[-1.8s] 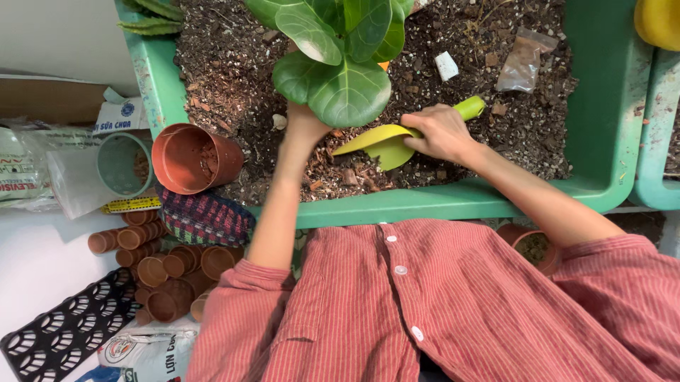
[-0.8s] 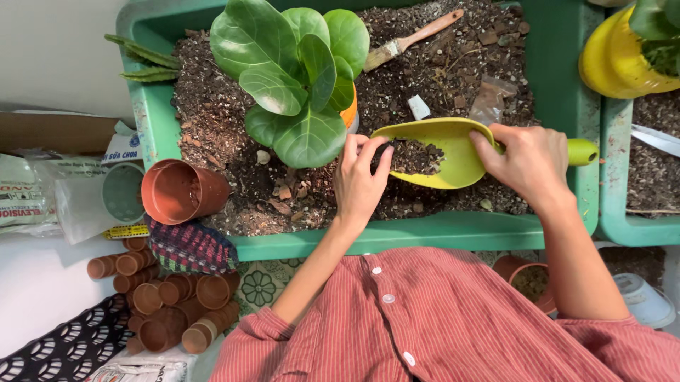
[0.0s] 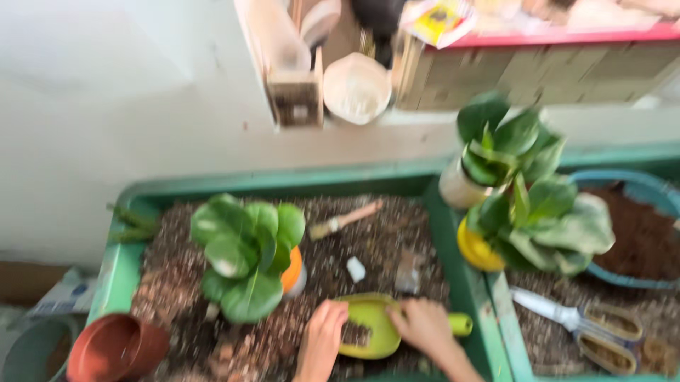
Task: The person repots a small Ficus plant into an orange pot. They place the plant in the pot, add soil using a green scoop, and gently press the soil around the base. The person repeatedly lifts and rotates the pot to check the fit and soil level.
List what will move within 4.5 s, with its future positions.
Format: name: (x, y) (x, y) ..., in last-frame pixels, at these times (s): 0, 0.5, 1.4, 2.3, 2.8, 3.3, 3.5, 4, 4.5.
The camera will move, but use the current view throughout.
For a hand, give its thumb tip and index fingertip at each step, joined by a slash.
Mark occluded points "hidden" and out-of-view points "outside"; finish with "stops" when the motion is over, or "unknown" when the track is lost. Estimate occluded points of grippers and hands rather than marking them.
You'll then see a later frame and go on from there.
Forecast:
green plastic scoop: (377, 325) (377, 329) (374, 325) (376, 267) (368, 273) (359, 279) (356, 282) (341, 339) (341, 339)
orange ribbed pot with ficus plant: (266, 265) (266, 265) (266, 265) (266, 265) (266, 265) (266, 265) (272, 267) (280, 265) (274, 266)
left hand: (342, 315)/(345, 305) (350, 322)/(348, 315) (323, 318)/(330, 295) (290, 303)/(269, 259) (286, 312)/(274, 266) (272, 303)/(256, 305) (271, 293)/(256, 282) (281, 290)/(275, 286) (261, 282)/(246, 262)
right hand: (388, 308)/(398, 310) (387, 316)/(401, 321) (383, 313)/(389, 315) (387, 252)/(409, 261) unknown

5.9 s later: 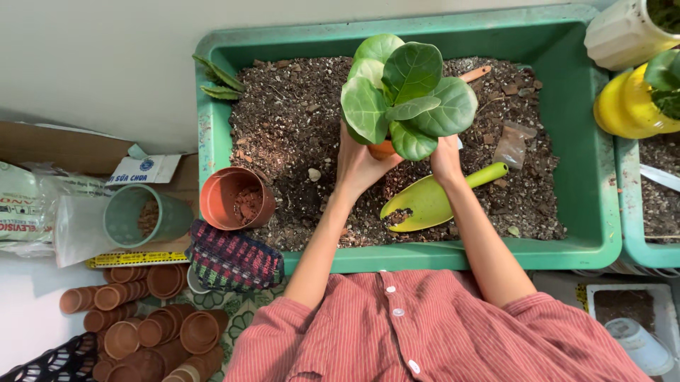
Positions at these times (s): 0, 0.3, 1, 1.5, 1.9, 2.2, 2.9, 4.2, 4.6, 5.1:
orange ribbed pot with ficus plant: (395, 122) (395, 109) (460, 40) (478, 50) (485, 64) (494, 70) (444, 77) (467, 24) (460, 21) (498, 21)
left hand: (405, 156)/(382, 117) (419, 139)/(388, 105) (465, 111)/outside (472, 126)/outside (467, 138)/(436, 15) (468, 152)/(448, 24) (468, 108)/(390, 71) (569, 59)/outside (570, 71)/(535, 27) (478, 55)/outside
right hand: (432, 122)/(424, 110) (430, 110)/(414, 100) outside (509, 4)/outside (513, 16)/outside (515, 17)/outside (475, 69)/(430, 58) (510, 55)/(472, 28) (511, 62)/(473, 41) (535, 31)/outside

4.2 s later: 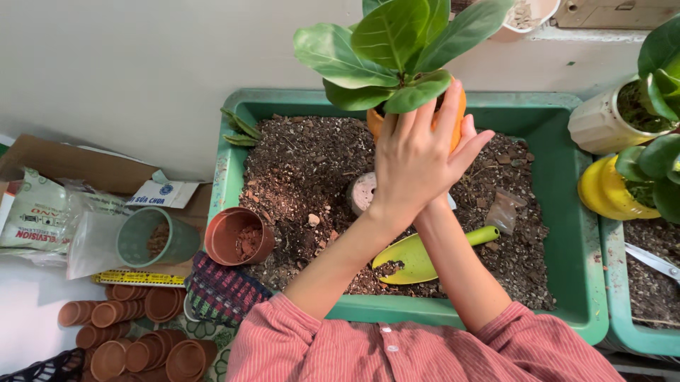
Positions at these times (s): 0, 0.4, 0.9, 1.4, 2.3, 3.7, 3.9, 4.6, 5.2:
orange ribbed pot with ficus plant: (414, 98) (414, 95) (425, 99) (424, 97) (402, 94) (388, 78) (390, 73) (366, 76) (350, 118)
left hand: (491, 133)/(455, 80) (489, 142)/(459, 106) (417, 123)/(393, 74) (439, 150)/(421, 88) (503, 131)/(471, 79) (389, 116)/(355, 40) (388, 107)/(353, 55) (325, 75)/(334, 38) (324, 65)/(331, 58)
right hand: (459, 124)/(429, 100) (464, 130)/(434, 110) (474, 108)/(429, 76) (467, 102)/(427, 72) (436, 131)/(405, 107) (443, 86)/(397, 55) (444, 78)/(404, 45) (407, 83)/(361, 67) (382, 103)/(342, 97)

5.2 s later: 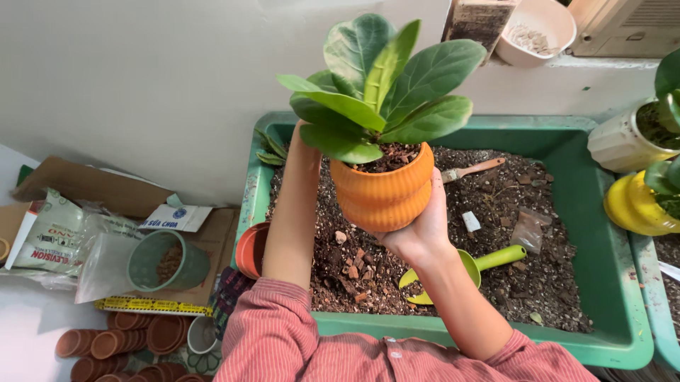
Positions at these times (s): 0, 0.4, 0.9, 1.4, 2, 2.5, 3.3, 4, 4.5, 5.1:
orange ribbed pot with ficus plant: (385, 164) (388, 164) (413, 140) (412, 136) (411, 134) (409, 133) (369, 181) (382, 225) (369, 217) (367, 217)
left hand: (357, 109)/(364, 102) (351, 113)/(354, 111) (390, 157)/(391, 128) (348, 152)/(354, 121) (360, 138)/(371, 114) (374, 162)/(360, 126) (332, 215)/(342, 187) (339, 220)/(355, 216) (328, 210)/(344, 210) (331, 212)/(332, 201)
right hand: (427, 157)/(384, 147) (435, 159)/(400, 142) (455, 146)/(423, 120) (459, 149)/(428, 125) (456, 149)/(424, 118) (442, 123)/(402, 108) (411, 199)/(407, 179) (399, 227)/(402, 212) (390, 223)/(391, 209) (392, 221)/(392, 212)

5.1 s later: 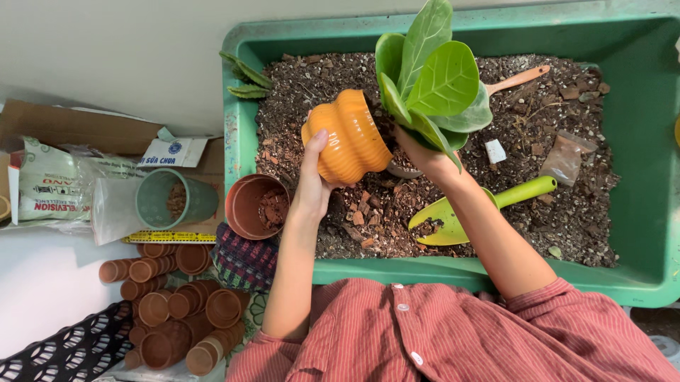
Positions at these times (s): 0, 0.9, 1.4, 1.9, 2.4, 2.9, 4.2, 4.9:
orange ribbed pot with ficus plant: (367, 133) (374, 111) (377, 110) (439, 151) (481, 179) (438, 143) (440, 142) (446, 147)
left hand: (321, 133)/(323, 120) (378, 129)/(319, 33) (385, 138)/(340, 34) (441, 179)/(401, 76) (486, 217)/(473, 123) (400, 159)/(393, 110) (395, 167)/(381, 102) (395, 172)/(395, 114)
right hand: (396, 132)/(395, 122) (378, 127)/(363, 119) (377, 133)/(358, 123) (443, 167)/(424, 152) (479, 202)/(455, 169) (457, 164)/(468, 138) (461, 146)/(462, 135) (462, 156)/(466, 138)

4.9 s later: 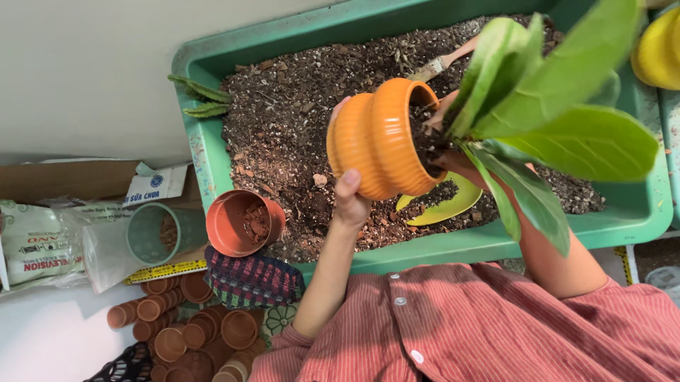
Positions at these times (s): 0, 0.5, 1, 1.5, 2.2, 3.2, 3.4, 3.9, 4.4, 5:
orange ribbed pot with ficus plant: (409, 136) (422, 139) (381, 103) (373, 79) outside outside outside outside outside (361, 35)
left hand: (361, 173)/(352, 113) (369, 169)/(368, 110) (331, 120)/(348, 98) (312, 102)/(337, 75) (327, 30)/outside outside outside outside outside (356, 34)/outside
right hand: (427, 141)/(427, 122) (440, 157)/(443, 134) (403, 120)/(400, 93) (388, 68)/(383, 54) outside (371, 32)/outside (369, 30)/outside (378, 45)/outside (382, 52)/outside (376, 100)/(365, 20)

